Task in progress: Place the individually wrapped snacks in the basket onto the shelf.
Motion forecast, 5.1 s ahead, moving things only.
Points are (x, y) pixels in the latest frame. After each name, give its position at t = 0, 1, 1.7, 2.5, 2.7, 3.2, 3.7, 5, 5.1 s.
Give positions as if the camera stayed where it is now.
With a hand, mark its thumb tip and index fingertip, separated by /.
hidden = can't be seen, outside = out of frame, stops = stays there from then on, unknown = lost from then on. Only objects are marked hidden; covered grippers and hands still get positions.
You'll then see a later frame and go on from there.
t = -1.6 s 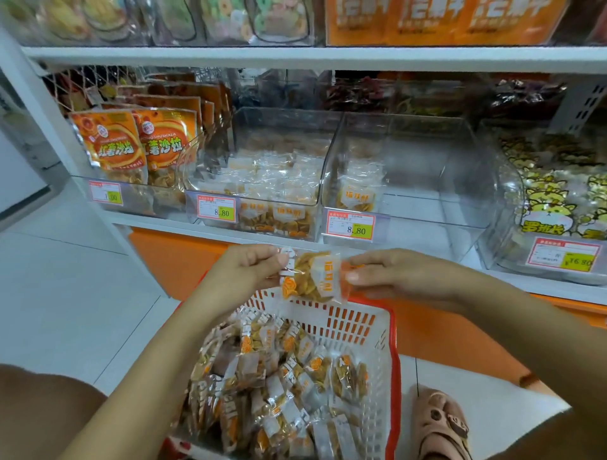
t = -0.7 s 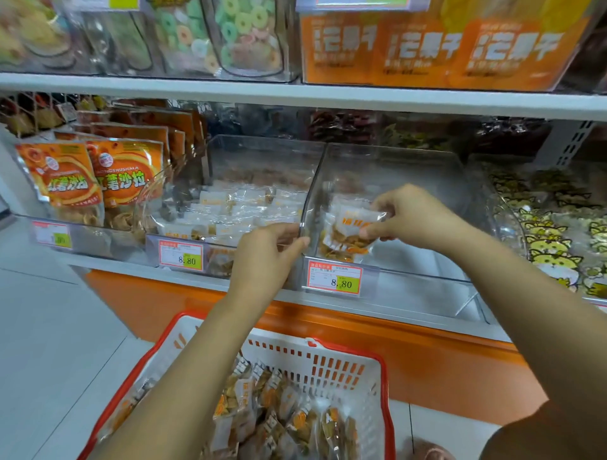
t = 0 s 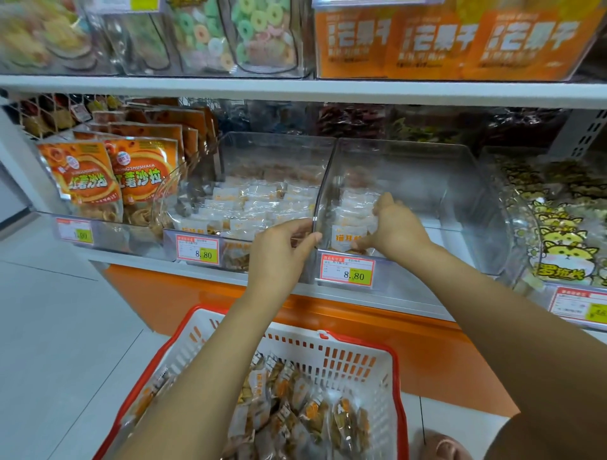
clear snack packet with orange label: hidden hidden (290, 344) (362, 226) (347, 249) (350, 252) stops
left hand: (317, 230)/(313, 216) outside/(240, 456) (259, 336)/(262, 349) (327, 244)/(314, 216) (325, 243)/(316, 217) (320, 244)/(318, 219) (298, 328)/(297, 347) (273, 376)/(279, 379) (269, 372)/(269, 376)
right hand: (351, 246)/(377, 209) (389, 400)/(389, 409) (319, 371)/(321, 323) (368, 218)/(374, 206) (354, 244)/(356, 230) (353, 225)/(370, 224) (406, 343)/(414, 357) (386, 379)/(384, 378) (366, 382)/(385, 353)

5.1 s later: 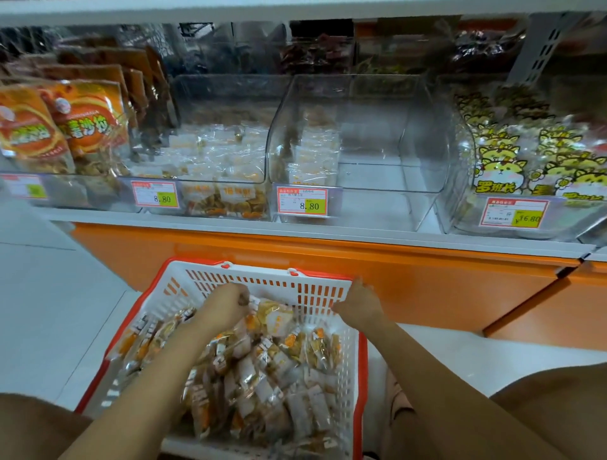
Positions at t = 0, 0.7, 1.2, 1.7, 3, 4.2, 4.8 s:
clear snack packet with orange label: (271, 317) (339, 137) (364, 160) (316, 178) (300, 180) stops
clear snack packet with orange label: hidden hidden hidden hidden hidden (313, 367) (306, 241)
left hand: (244, 307)/(243, 310) (311, 157)/(301, 154) (301, 182)/(314, 151) (299, 168)/(315, 145) (274, 190)/(262, 151) (319, 360)/(305, 363) (290, 240)/(312, 272)
right hand: (332, 307)/(350, 283) (342, 156)/(342, 146) (364, 171)/(382, 150) (316, 178)/(336, 190) (316, 144)/(332, 146) (347, 327)/(351, 316) (300, 248)/(297, 238)

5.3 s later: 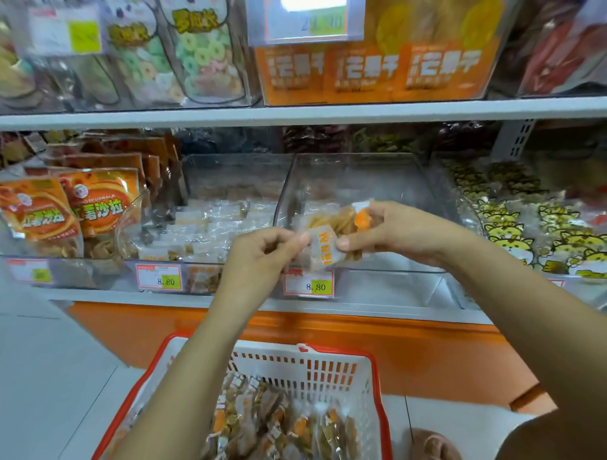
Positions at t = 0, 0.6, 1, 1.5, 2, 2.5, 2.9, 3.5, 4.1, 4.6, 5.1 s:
clear snack packet with orange label: (334, 236) (370, 200) (359, 216) (357, 204) (351, 211) (348, 209) (353, 200) stops
clear snack packet with orange label: hidden hidden hidden hidden hidden hidden hidden hidden (304, 374) (322, 220) (367, 208)
left hand: (307, 230)/(309, 250) (288, 199)/(292, 194) unknown
right hand: (336, 252)/(330, 239) (366, 197)/(376, 198) (358, 212)/(366, 211) (342, 190)/(357, 200) (326, 190)/(322, 202) (317, 190)/(326, 198) (339, 284)/(366, 307) (378, 407)/(378, 418) (318, 375)/(316, 348) (333, 230)/(338, 231) (369, 207)/(383, 196)

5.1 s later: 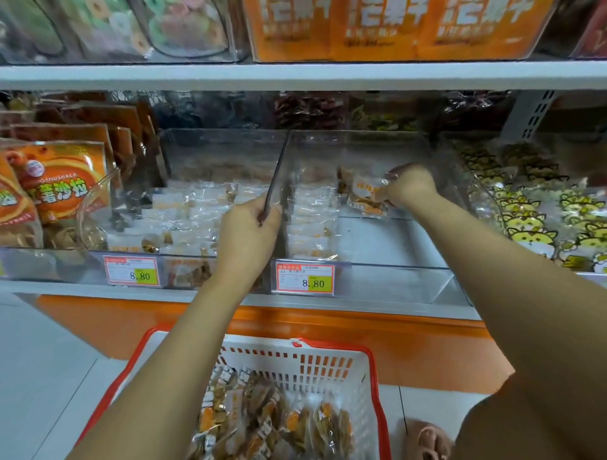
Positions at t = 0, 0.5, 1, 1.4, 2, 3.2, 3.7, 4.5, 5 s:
clear snack packet with orange label: (369, 193) (355, 191) (354, 189) (356, 193) (356, 193) hidden hidden hidden hidden
clear snack packet with orange label: hidden hidden hidden hidden hidden (336, 203) (363, 184) (357, 192) (357, 196)
left hand: (274, 202)/(282, 212) (276, 202)/(283, 213) (274, 200)/(281, 214) (278, 217)/(278, 200) (217, 433)/(215, 449) (306, 220)/(303, 208) (274, 209)/(275, 228) stops
right hand: (372, 192)/(387, 180) (355, 189)/(363, 188) (356, 193)/(355, 185) (357, 195)/(378, 212) (375, 414)/(378, 422) (341, 230)/(339, 222) (364, 203)/(365, 194) (359, 192)/(374, 198) (357, 201)/(372, 207)

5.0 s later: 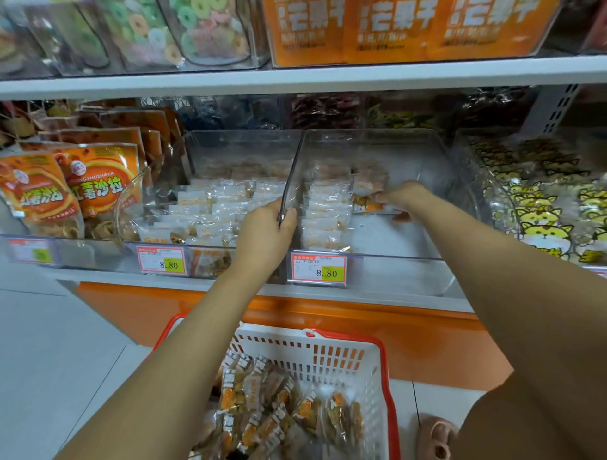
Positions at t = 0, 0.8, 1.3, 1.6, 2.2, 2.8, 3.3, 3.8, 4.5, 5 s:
clear snack packet with orange label: hidden hidden hidden hidden (300, 310) (402, 180) (373, 196) (371, 199) stops
left hand: (289, 204)/(289, 221) (282, 397)/(273, 412) outside (274, 454)/outside (277, 315)/(288, 300) (298, 204)/(297, 193) (295, 210)/(305, 202) stops
right hand: (371, 197)/(385, 203) (365, 357)/(382, 369) (373, 399)/(370, 394) (365, 412)/(368, 398) (310, 340)/(300, 335) (399, 191)/(414, 188) (379, 207)/(385, 208) (363, 200)/(399, 178) (394, 187)/(394, 181) (378, 195)/(377, 200)

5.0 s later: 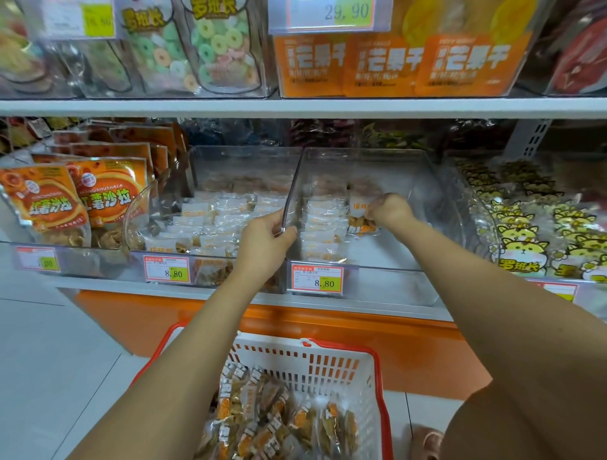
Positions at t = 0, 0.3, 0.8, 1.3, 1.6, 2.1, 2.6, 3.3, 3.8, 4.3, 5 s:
clear snack packet with orange label: hidden hidden hidden hidden hidden hidden (300, 332) (374, 210) (369, 222) (365, 222) (363, 225)
left hand: (292, 223)/(301, 218) (296, 224)/(300, 217) (288, 334)/(283, 354) (265, 434)/(259, 430) (280, 433)/(273, 442) (259, 409)/(253, 423) (265, 333)/(264, 350) (292, 233)/(292, 233) (291, 234)/(291, 228) stops
right hand: (372, 210)/(371, 215) (379, 209)/(376, 215) (348, 318)/(358, 329) (378, 392)/(377, 406) (372, 387)/(367, 390) (360, 393)/(363, 386) (293, 363)/(289, 359) (384, 226)/(397, 219) (359, 231)/(376, 224) (359, 212)/(371, 217) (361, 212)/(353, 217)

